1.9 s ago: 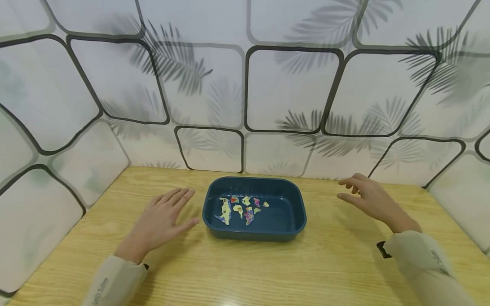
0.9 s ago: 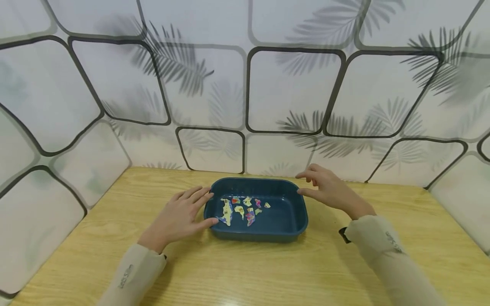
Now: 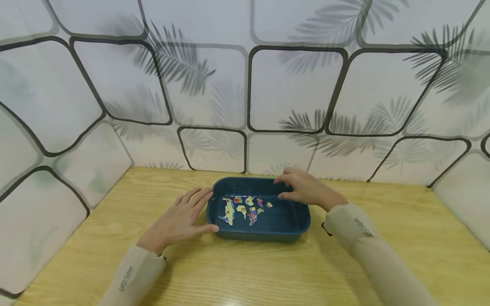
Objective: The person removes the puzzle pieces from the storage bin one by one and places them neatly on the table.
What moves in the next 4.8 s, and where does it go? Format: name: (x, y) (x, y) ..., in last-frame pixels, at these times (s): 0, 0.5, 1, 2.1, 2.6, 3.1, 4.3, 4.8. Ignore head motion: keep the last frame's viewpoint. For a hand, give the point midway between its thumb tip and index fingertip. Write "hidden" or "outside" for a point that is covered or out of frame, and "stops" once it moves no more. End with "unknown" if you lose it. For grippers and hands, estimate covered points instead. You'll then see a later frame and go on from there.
tiny pale yellow puzzle piece: (269, 205) (269, 205) (269, 205) (269, 205) (270, 206) (270, 205) (307, 184) (321, 189)
right hand: (275, 191) (272, 198) (271, 202) (270, 204) (269, 206) (269, 205) (308, 185) (320, 191)

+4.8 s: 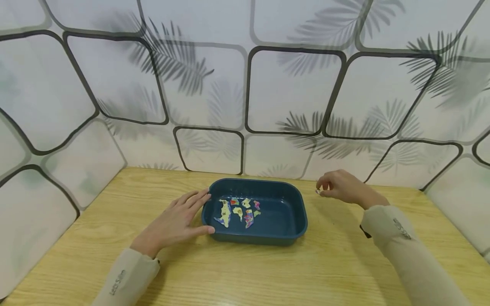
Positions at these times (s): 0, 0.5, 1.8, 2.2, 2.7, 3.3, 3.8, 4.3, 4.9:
tiny pale yellow puzzle piece: (318, 191) (329, 200) (331, 206) stops
right hand: (316, 192) (327, 201) (320, 185) (309, 181) (294, 179) (276, 181) (260, 187) (249, 193) (240, 209)

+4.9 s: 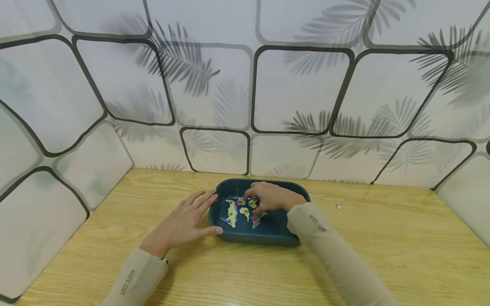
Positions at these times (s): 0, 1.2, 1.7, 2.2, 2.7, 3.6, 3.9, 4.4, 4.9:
curved yellow puzzle piece: (245, 212) (245, 212) (246, 211) (246, 211) (245, 212) (250, 204) (251, 198) (260, 190) (273, 189)
right hand: (247, 209) (244, 214) (243, 214) (244, 212) (244, 213) (246, 207) (250, 202) (258, 194) (271, 192)

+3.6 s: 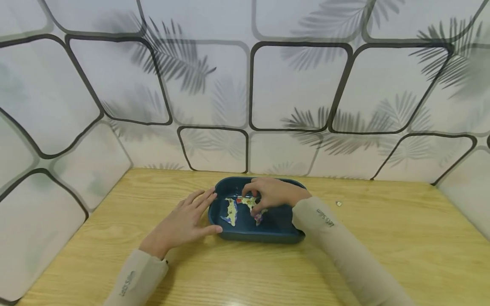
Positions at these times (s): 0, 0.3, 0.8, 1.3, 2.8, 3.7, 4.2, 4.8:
curved yellow puzzle piece: (249, 202) (250, 197) (259, 189) (272, 187) (316, 186) (341, 198) (348, 200) (348, 202)
right hand: (246, 206) (249, 201) (257, 193) (271, 190) (313, 190) (339, 197) (346, 201) (340, 189)

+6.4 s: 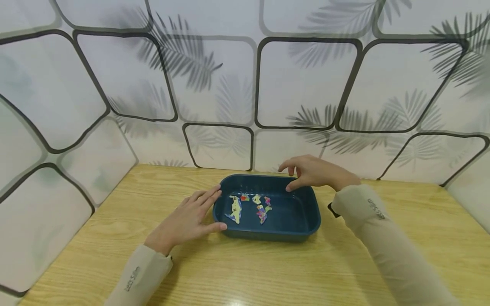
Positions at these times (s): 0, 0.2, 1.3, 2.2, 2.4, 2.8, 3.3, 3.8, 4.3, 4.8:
large yellow and blue puzzle piece: (236, 209) (236, 209) (236, 209) (236, 209) (236, 210) (236, 210) (236, 209) (237, 207) (243, 200) (251, 195)
right hand: (281, 180) (274, 180) (239, 199) (234, 207) (233, 207) (233, 209) (235, 210) (236, 208) (241, 199) (249, 195)

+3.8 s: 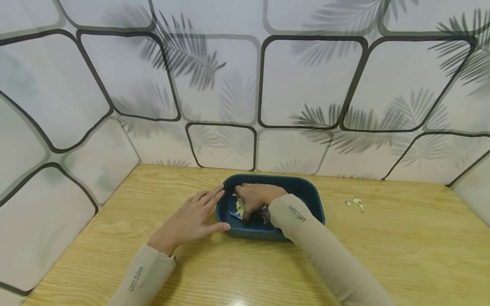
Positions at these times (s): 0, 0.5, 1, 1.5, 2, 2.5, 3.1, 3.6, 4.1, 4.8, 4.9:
large yellow and blue puzzle piece: (240, 207) (246, 200) (254, 195) (262, 194) (273, 190) (282, 186) (295, 185) (308, 187) (322, 190) (341, 198) (344, 198)
right hand: (238, 208) (243, 199) (252, 195) (260, 195) (270, 189) (280, 185) (292, 183) (305, 186) (317, 190) (338, 197) (341, 197)

